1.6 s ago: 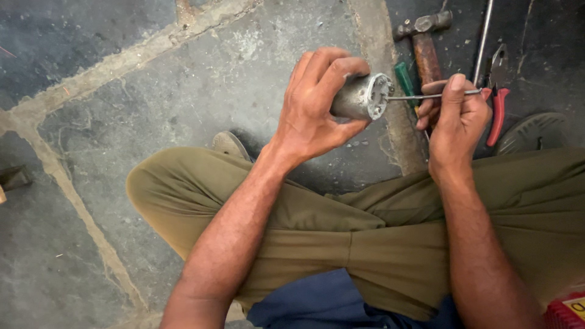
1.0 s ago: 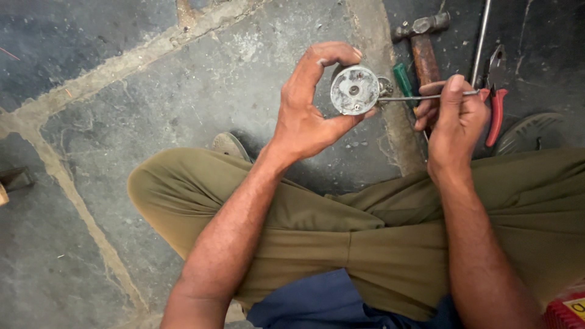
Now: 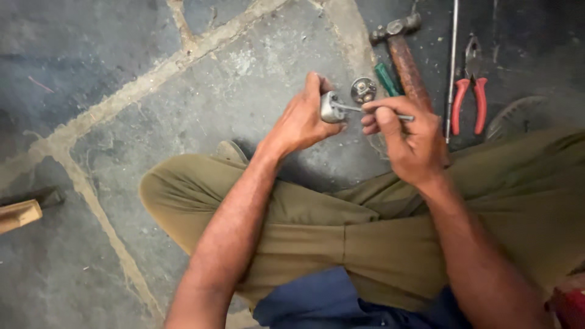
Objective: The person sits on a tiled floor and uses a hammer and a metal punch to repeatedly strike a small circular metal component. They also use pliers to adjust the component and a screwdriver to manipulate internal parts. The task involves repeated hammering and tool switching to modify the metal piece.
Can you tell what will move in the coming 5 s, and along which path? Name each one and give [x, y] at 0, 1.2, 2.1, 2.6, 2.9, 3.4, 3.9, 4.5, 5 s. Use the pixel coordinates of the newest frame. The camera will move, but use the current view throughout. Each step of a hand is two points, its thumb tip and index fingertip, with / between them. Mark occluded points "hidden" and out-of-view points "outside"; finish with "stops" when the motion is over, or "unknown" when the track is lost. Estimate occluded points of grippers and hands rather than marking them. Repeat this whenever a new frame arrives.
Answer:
cylindrical metal component: [332, 108] [336, 120] hidden hidden [339, 122] [340, 115] [341, 109] hidden hidden
thin flat-tipped metal rod (punch): [370, 111] [336, 96] [339, 97] [340, 95] [340, 100] [340, 86] [349, 88] [336, 75] [344, 72]
wooden-handled hammer: [412, 82] [393, 66] [405, 80] [409, 84] [411, 84] [414, 81] [417, 79] [423, 104] [485, 90]
left hand: [345, 126]/[327, 85] [339, 110]/[341, 104] [340, 107]/[344, 102] [341, 104]/[345, 99] [341, 105]/[347, 100] [341, 94]/[347, 89] [341, 96]/[347, 88] [333, 86]/[335, 76] [339, 86]/[342, 76]
right hand: [381, 110]/[368, 108] [382, 106]/[404, 71] [411, 69]/[420, 60] [425, 61]/[430, 49] [426, 59]/[427, 52] [431, 57]/[431, 50] [433, 56]/[430, 52] [427, 123]/[464, 78] [445, 88]/[482, 23]

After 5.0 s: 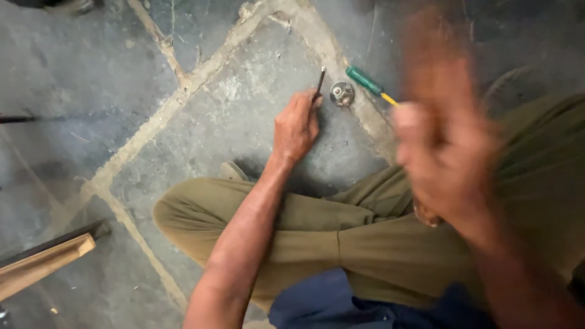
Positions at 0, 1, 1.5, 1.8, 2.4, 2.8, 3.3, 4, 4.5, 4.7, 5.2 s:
cylindrical metal component: hidden hidden hidden hidden hidden [305, 126] [312, 117] [329, 115] [320, 104] [313, 94] [300, 95]
thin flat-tipped metal rod (punch): [318, 90] [315, 93] [315, 96] [319, 95] [329, 110] [345, 102] [341, 132] [331, 126] [352, 97] [345, 95] [350, 89]
wooden-handled hammer: [431, 96] [374, 106] [373, 107] [400, 60] [389, 69] stops
left hand: [316, 103]/[316, 94] [317, 105]/[314, 96] [316, 108]/[313, 100] [320, 106]/[317, 100] [328, 117]/[323, 108] [317, 141]/[300, 110] [328, 132]/[310, 99] [336, 130]/[325, 103] [333, 118]/[325, 88] [334, 104]/[320, 81] [283, 66]/[310, 75]
right hand: [374, 107]/[397, 39] [359, 115]/[359, 68] [361, 113]/[369, 69] [388, 64]/[413, 20] [335, 105]/[340, 82] [351, 93]/[342, 93] [387, 118]/[376, 110] [367, 114]/[366, 108] [401, 87]/[391, 88] [397, 87]/[386, 91] [396, 70]/[381, 81]

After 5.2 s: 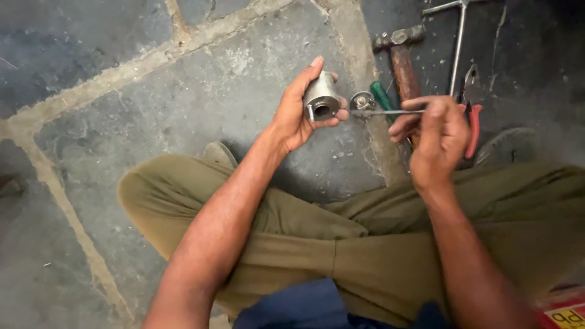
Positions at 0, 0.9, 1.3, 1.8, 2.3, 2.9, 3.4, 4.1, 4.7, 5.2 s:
cylindrical metal component: [321, 96] [319, 94] [314, 86] [314, 79] [321, 76] [331, 90] [330, 92] [322, 96] [324, 102] [333, 97]
thin flat-tipped metal rod (punch): [399, 112] [360, 148] [347, 147] stops
red-handled pliers: [469, 108] [469, 108] [469, 108] [481, 100] [378, 145] [366, 143] [367, 143] [362, 144] [366, 147] [367, 141]
thin silver bolt: [311, 112] [330, 118] [336, 100] [344, 84] [355, 85] [362, 92] [367, 98] [357, 104] [349, 109] [366, 98]
left hand: [314, 61]/[335, 78] [308, 67]/[320, 63] [297, 57]/[314, 73] [311, 66]/[303, 59] [333, 77]/[324, 54] [355, 109]/[339, 67] [354, 108]/[335, 69] [309, 68]/[327, 93] [314, 73]/[327, 98] [347, 101]/[326, 77]
right hand: [438, 104]/[412, 109] [372, 119]/[388, 133] [439, 111]/[488, 87] [458, 102]/[457, 111] [368, 152]/[371, 143] [359, 149]/[355, 140] [352, 154]/[356, 134] [353, 147]/[361, 132] [358, 149]/[370, 131] [357, 148]/[354, 141]

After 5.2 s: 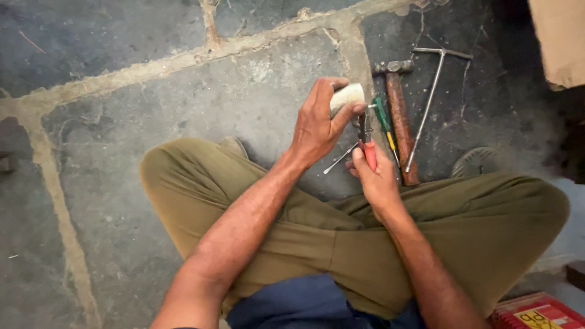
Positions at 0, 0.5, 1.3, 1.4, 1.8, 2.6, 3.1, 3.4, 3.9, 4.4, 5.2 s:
cylindrical metal component: [346, 99] [343, 99] [348, 104] [349, 104] [350, 106] [320, 98] [350, 127] stops
red-handled pliers: [366, 146] [364, 149] [363, 151] [362, 151] [365, 149] [366, 156] stops
thin silver bolt: [370, 106] [366, 107] [369, 109] [369, 109] [371, 112] [341, 111] [359, 147] [360, 143] [358, 142] [358, 142] hidden
left hand: [358, 103]/[342, 82] [352, 104]/[338, 81] [362, 121]/[346, 86] [362, 125]/[347, 86] [362, 124]/[347, 88] [306, 70]/[313, 85] [348, 95]/[334, 115] [348, 92]/[336, 112] [346, 90]/[337, 113] [347, 91]/[335, 115] [361, 108]/[343, 115]
right hand: [357, 151]/[354, 147] [354, 152]/[353, 154] [352, 154]/[359, 135] [352, 157]/[357, 138] [351, 154]/[355, 143] [358, 168]/[372, 145] [366, 146]/[360, 160] [369, 143]/[364, 151] [365, 143]/[364, 145] [363, 144]/[364, 145] [353, 156]/[354, 154]

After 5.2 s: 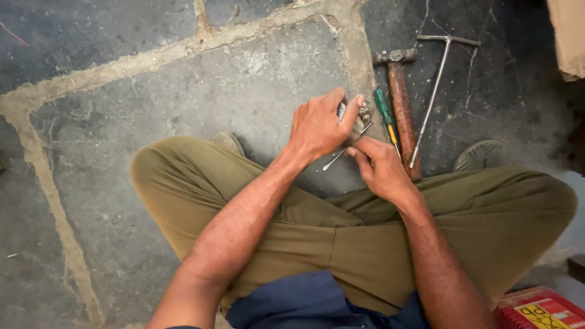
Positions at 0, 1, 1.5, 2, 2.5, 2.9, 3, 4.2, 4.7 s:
cylindrical metal component: [346, 119] [354, 119] [359, 111] [360, 127] [345, 116] [351, 119] [347, 124] [355, 122] [335, 119]
left hand: [360, 99]/[341, 107] [359, 110]/[343, 121] [349, 129]/[364, 92] [377, 143]/[361, 98] [355, 109]/[336, 112] [350, 128]/[354, 104] [351, 122]/[351, 109] [358, 112]/[365, 103] [345, 109]/[341, 94]
right hand: [351, 150]/[353, 148] [373, 142]/[372, 131] [386, 137]/[382, 125] [383, 142]/[380, 129] [362, 149]/[359, 143] [370, 144]/[379, 128] [368, 146]/[379, 126] [377, 139]/[380, 123] [363, 148]/[362, 137]

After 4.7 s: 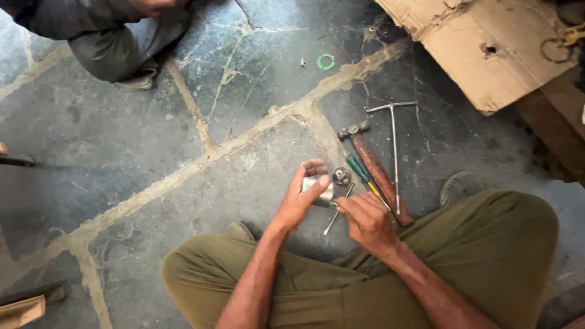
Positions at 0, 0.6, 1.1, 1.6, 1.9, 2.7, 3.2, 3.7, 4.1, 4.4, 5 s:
cylindrical metal component: [318, 190] [326, 190] [328, 187] [304, 174] [304, 179] [308, 182] [310, 192] stops
thin flat-tipped metal rod (punch): [338, 210] [338, 210] [338, 210] [338, 210] [338, 210] [338, 210] [338, 210] [351, 200] [322, 194] [285, 186] [292, 185]
thin silver bolt: [334, 203] [346, 193] hidden hidden hidden hidden hidden hidden hidden hidden hidden
left hand: [323, 180]/[319, 168] [326, 177]/[332, 178] [316, 171]/[329, 176] [310, 170]/[303, 166] [315, 190]/[298, 170] [315, 196]/[308, 171] [316, 208]/[314, 178] [304, 205]/[299, 173] [329, 203]/[333, 188] [297, 190]/[295, 184] [302, 190]/[296, 185]
right hand: [345, 209]/[340, 200] [349, 197]/[347, 189] [341, 196]/[342, 188] [368, 184]/[366, 179] [419, 139]/[406, 144] [354, 206]/[355, 191] [356, 210]/[347, 191] [372, 204]/[374, 192] [332, 194]/[333, 182] [347, 208]/[356, 184] [372, 178]/[387, 162]

